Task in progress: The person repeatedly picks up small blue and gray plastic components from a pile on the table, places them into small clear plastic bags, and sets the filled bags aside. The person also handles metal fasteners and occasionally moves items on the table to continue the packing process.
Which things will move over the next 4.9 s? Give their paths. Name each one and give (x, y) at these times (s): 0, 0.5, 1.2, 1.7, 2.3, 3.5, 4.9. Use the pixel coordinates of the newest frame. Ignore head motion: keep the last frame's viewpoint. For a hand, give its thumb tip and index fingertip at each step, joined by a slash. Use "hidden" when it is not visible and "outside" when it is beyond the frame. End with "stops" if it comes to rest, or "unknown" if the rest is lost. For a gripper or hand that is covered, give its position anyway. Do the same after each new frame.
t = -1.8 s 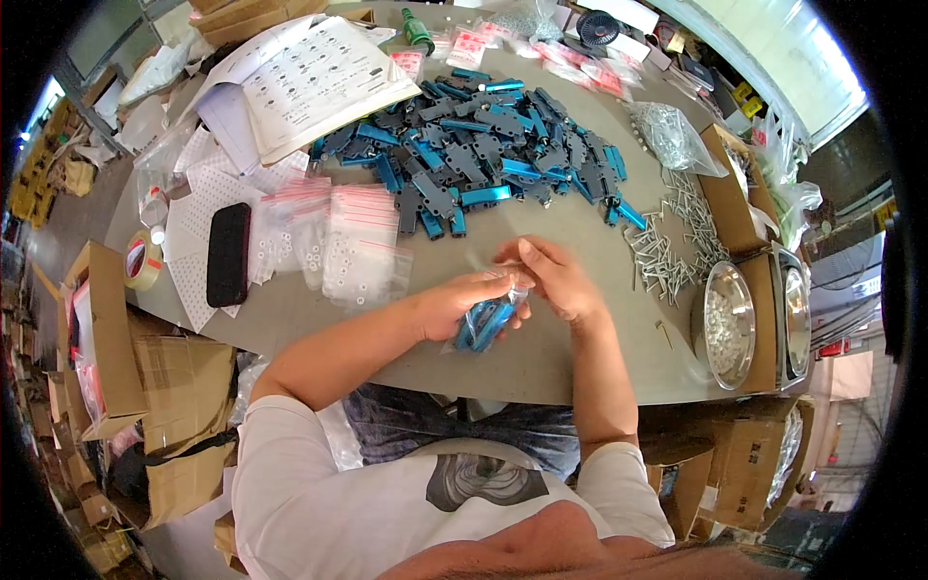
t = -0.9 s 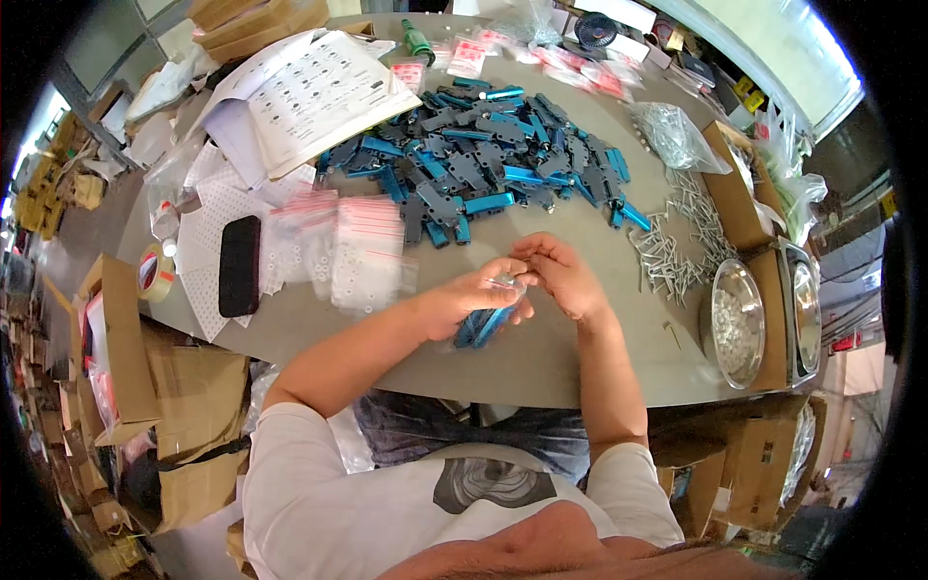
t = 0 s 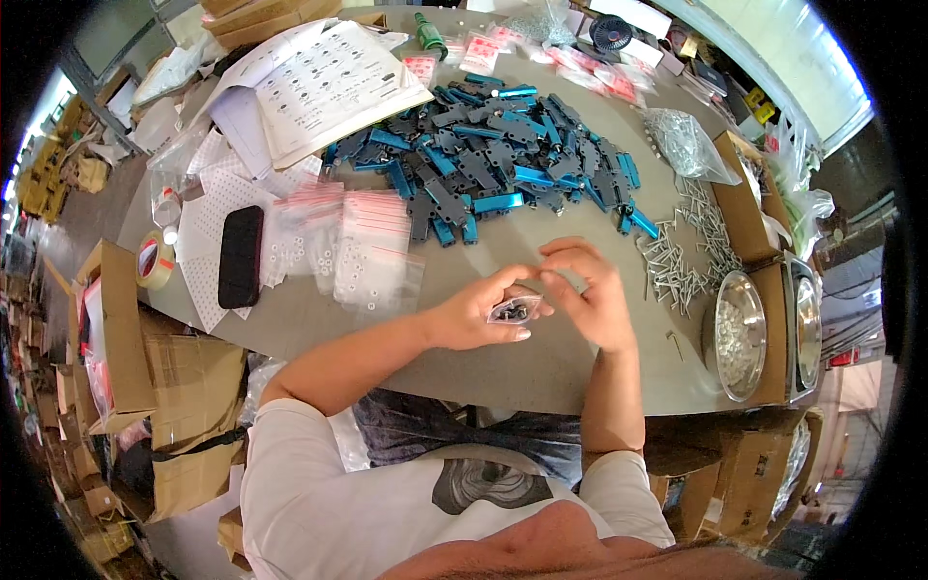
small clear plastic bag of blue parts: (513, 309) (521, 310) (516, 311) (514, 303) (534, 297) (538, 299) hidden
small metal hex key: (674, 344) (676, 340) (509, 316) hidden hidden hidden hidden
left hand: (524, 336)/(545, 285) (529, 332)/(551, 278) (530, 340)/(548, 260) (529, 334)/(512, 224) (537, 329)/(531, 226) (533, 277)/(530, 275) (502, 263)/(497, 272)
right hand: (556, 277)/(551, 260) (679, 351)/(680, 338) (536, 311)/(521, 296) (524, 305)/(513, 291) (544, 298)/(540, 283) (556, 274)/(565, 273) (571, 278)/(576, 279)

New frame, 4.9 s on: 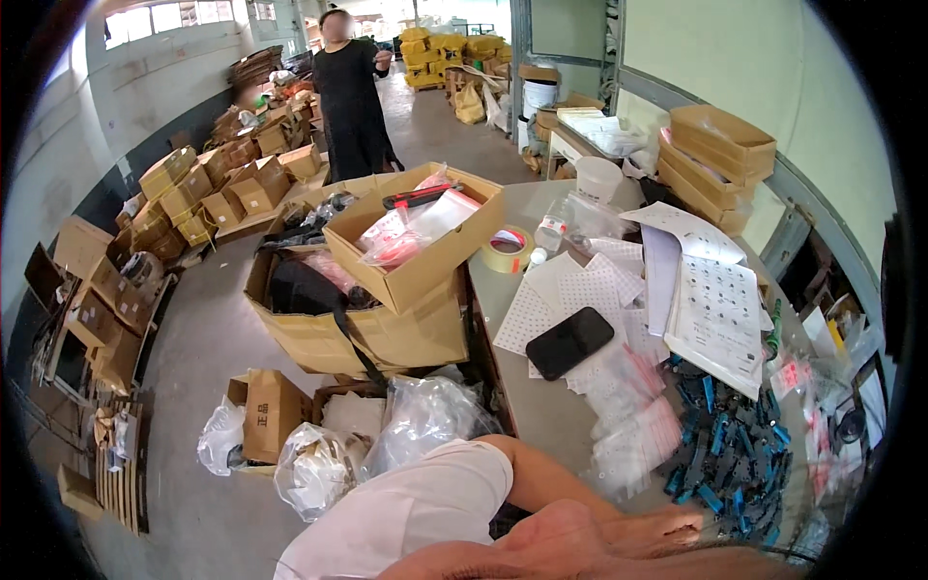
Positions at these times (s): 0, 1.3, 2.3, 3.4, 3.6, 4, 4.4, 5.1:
left hand: (700, 535)/(686, 536) (644, 563)/(656, 546) (599, 557)/(626, 536) (572, 539)/(594, 525) (571, 538)/(592, 522) (570, 532)/(593, 515) (572, 534)/(592, 514) (514, 556)/(524, 541)
right hand: (690, 575)/(691, 578) (694, 550)/(697, 549) outside outside outside outside outside outside

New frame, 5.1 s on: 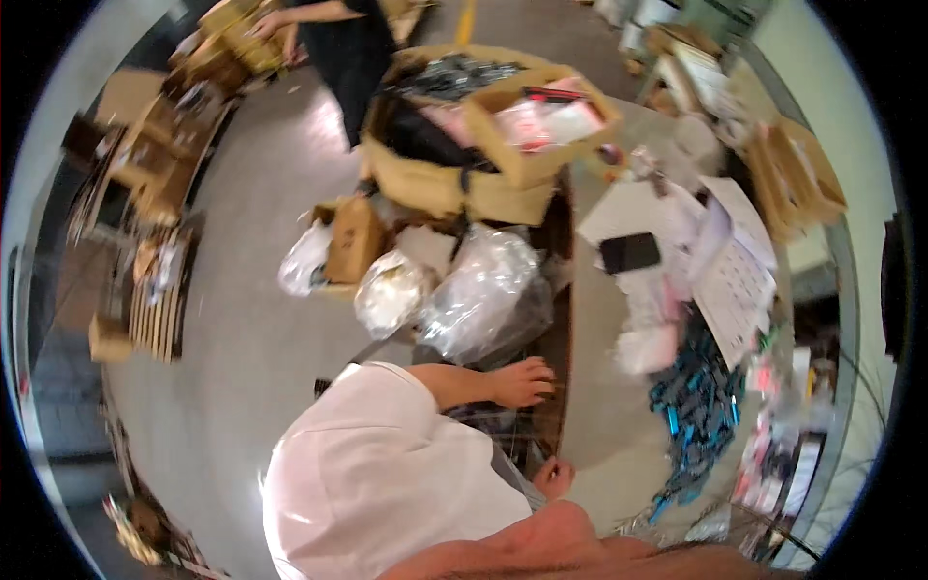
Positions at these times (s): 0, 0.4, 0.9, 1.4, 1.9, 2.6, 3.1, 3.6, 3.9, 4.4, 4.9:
left hand: (534, 398)/(546, 388) (315, 420)/(304, 411) (334, 401)/(321, 394) (283, 399)/(276, 402) (216, 321)/(211, 315) (290, 187)/(298, 178) (323, 106)/(329, 100) (459, 47)/(470, 44) (467, 39)/(470, 39) (594, 23)/(598, 23) (626, 42)/(625, 42)
right hand: (554, 461)/(553, 466) (505, 390)/(512, 390) (458, 366)/(466, 364) (332, 319)/(337, 318) (303, 272)/(309, 272) (342, 145)/(347, 142) (406, 48)/(411, 45) (489, 31)/(494, 31) outside/(545, 2) (618, 24)/(621, 28) (690, 29)/(693, 32)

